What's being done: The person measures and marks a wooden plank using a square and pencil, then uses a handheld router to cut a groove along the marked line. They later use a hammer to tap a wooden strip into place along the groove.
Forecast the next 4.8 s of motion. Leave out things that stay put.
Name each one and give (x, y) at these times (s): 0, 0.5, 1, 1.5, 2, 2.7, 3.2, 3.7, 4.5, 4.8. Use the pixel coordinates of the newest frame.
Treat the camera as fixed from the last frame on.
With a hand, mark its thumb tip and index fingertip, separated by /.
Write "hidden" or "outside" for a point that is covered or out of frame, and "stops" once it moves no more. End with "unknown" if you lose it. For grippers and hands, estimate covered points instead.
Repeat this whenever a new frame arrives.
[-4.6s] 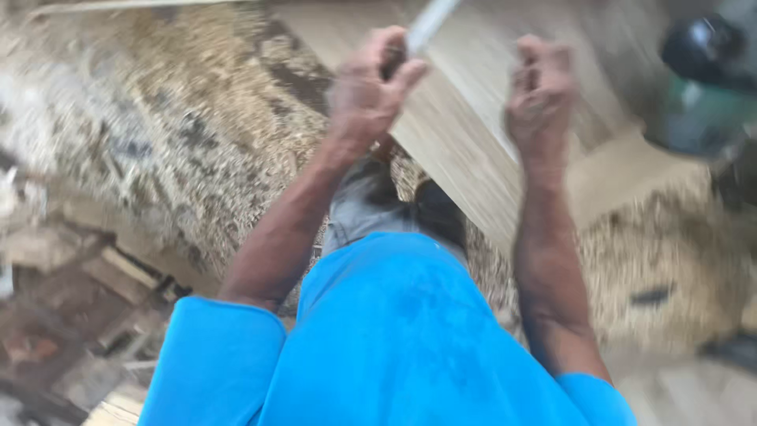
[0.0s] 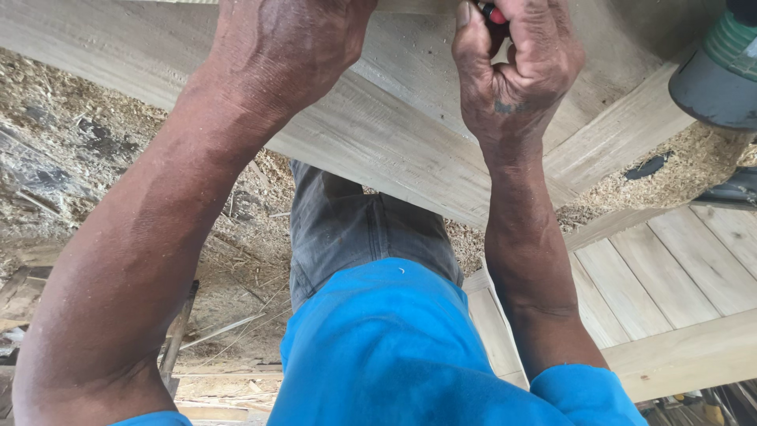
metal try square: hidden hidden (403, 10) (417, 7) (417, 6) outside outside (422, 5) (407, 14) (425, 41)
short red and yellow pencil: (494, 14) (449, 116) (470, 89) (492, 60) (467, 5) hidden hidden hidden (462, 43) (480, 21)
thin pale wooden strip: hidden outside outside outside outside outside (275, 47) (189, 170) (147, 177) (151, 251)
right hand: (472, 4)/outside (446, 103)/(432, 95) (413, 50)/(396, 55) (481, 71)/(497, 35) (455, 10)/outside (431, 52)/(440, 11) (442, 62)/(455, 21) (493, 24)/outside (457, 63)/(475, 31) (475, 39)/(487, 8)

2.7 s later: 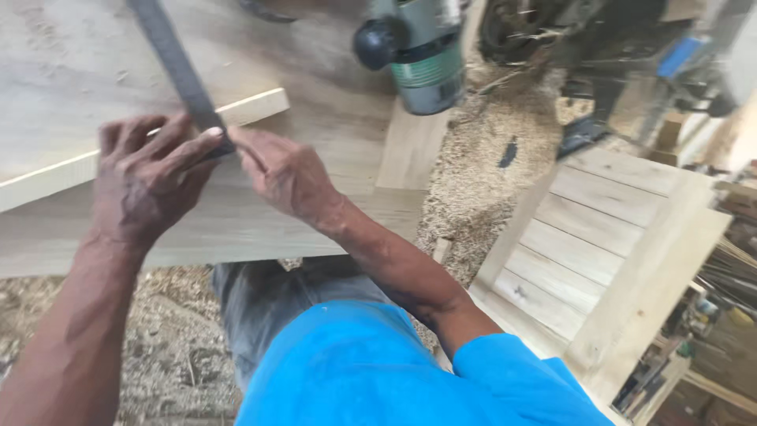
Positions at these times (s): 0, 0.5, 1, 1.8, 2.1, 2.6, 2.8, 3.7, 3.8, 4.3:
metal try square: (183, 78) (179, 71) (195, 136) (202, 143) (206, 151) (203, 148) (201, 144) (192, 119) (163, 120) (51, 42)
short red and yellow pencil: hidden hidden hidden (248, 143) (249, 128) (234, 136) (246, 140) (296, 157) (330, 165) (431, 192)
thin pale wooden strip: (71, 174) (102, 183) (79, 272) (51, 285) (55, 301) (61, 305) (67, 302) (67, 299) (55, 328) (55, 328)
left hand: (228, 155)/(227, 131) (237, 143)/(246, 116) (241, 155)/(241, 130) (239, 171)/(228, 141) (251, 168)/(242, 132) (253, 166)/(244, 131) (253, 167)/(245, 131) (237, 180)/(229, 153) (235, 200)/(224, 181) (139, 89)/(128, 75)
right hand: (242, 155)/(231, 133) (251, 157)/(242, 134) (266, 126)/(267, 95) (255, 153)/(250, 134) (254, 138)/(246, 122) (233, 144)/(227, 125) (234, 149)/(225, 133) (299, 165)/(289, 153) (321, 200)/(306, 187) (436, 190)/(427, 183)

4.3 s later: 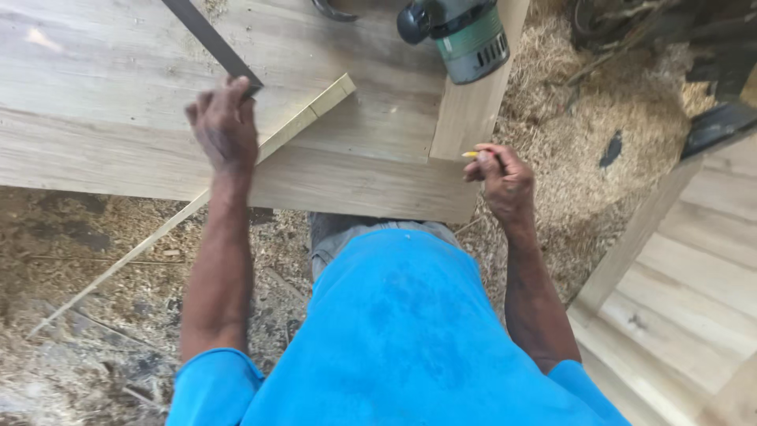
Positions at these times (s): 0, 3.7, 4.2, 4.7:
thin pale wooden strip: (199, 202) (378, 307) (386, 309) (392, 305)
left hand: (258, 72)/(253, 63) (391, 207)/(375, 215) (398, 202)/(383, 215) (391, 212)/(383, 220)

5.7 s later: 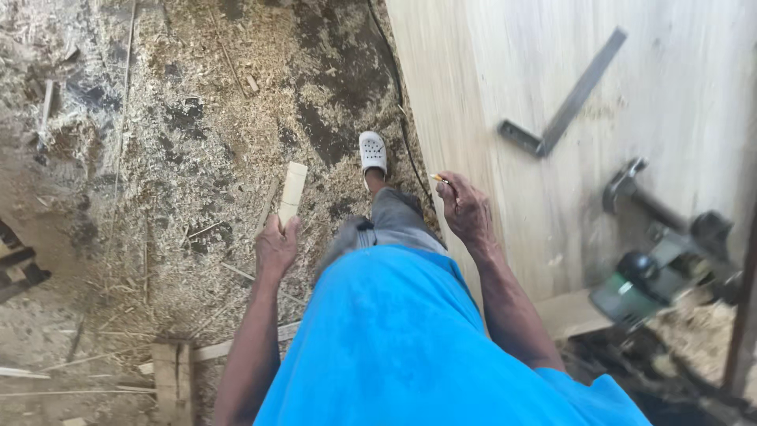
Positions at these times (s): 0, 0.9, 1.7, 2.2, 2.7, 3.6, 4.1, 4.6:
short red and yellow pencil: (441, 180) outside outside outside outside outside outside hidden
thin pale wooden strip: (284, 213) outside outside outside outside hidden hidden outside
left hand: (296, 216)/(284, 223) outside unknown
right hand: (439, 181)/(438, 172) outside outside outside outside outside outside outside

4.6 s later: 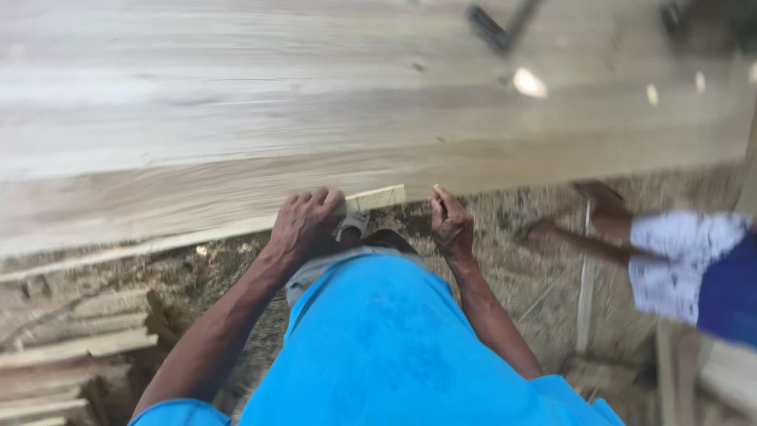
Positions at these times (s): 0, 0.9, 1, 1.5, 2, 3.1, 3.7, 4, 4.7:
short red and yellow pencil: hidden hidden hidden hidden hidden (571, 138) (577, 73) stops
thin pale wooden strip: (213, 233) (429, 33) stops
long dark wooden batten: (296, 34) (296, 34) (296, 34) (296, 34) (296, 34) (296, 34) (296, 34) (296, 34) outside
left hand: (340, 227)/(335, 203) (486, 90)/(482, 55) (474, 99)/(465, 74) (491, 94)/(493, 55) (533, 27)/outside (559, 80)/(575, 34) (554, 54)/(523, 31) (523, 63)/(504, 38) (515, 79)/(504, 54)
right hand: (431, 197)/(433, 182) (510, 225)/(511, 230) (506, 237)/(507, 240) (524, 237)/(521, 240) (539, 217)/(538, 216) (570, 130)/(581, 124) outside outside outside

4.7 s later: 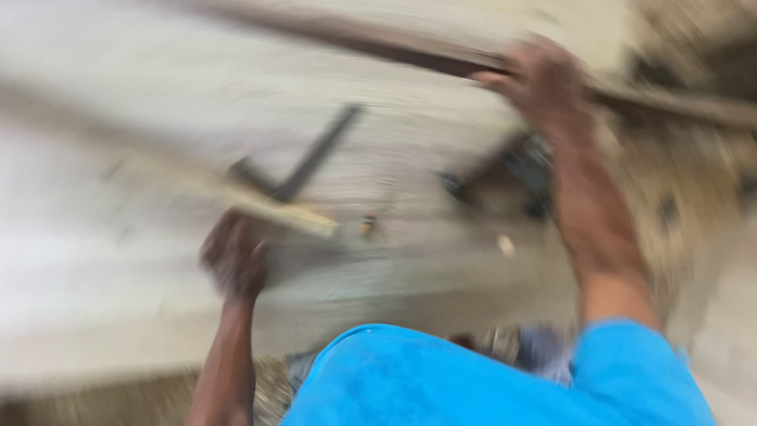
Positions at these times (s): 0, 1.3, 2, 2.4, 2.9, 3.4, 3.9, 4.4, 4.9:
long dark wooden batten: (455, 62) (373, 332) (328, 334) (323, 345) (353, 331) (356, 347) (247, 319) (181, 304) (192, 309)
left hand: (268, 242)/(247, 220) (217, 319)/(199, 291) (270, 302)/(283, 273) (199, 299)/(203, 285) (256, 302)/(231, 274) (317, 321)/(280, 288) (261, 296)/(218, 254) (154, 280)/(129, 256) (123, 285)/(134, 271)
right hand: (477, 86)/(524, 83) (367, 329)/(392, 305) (354, 318)/(357, 314) (421, 296)/(446, 290) (405, 300)/(432, 296) (413, 298)/(444, 294) (399, 302)/(414, 285) (387, 303)/(390, 283) (373, 298)/(383, 277)

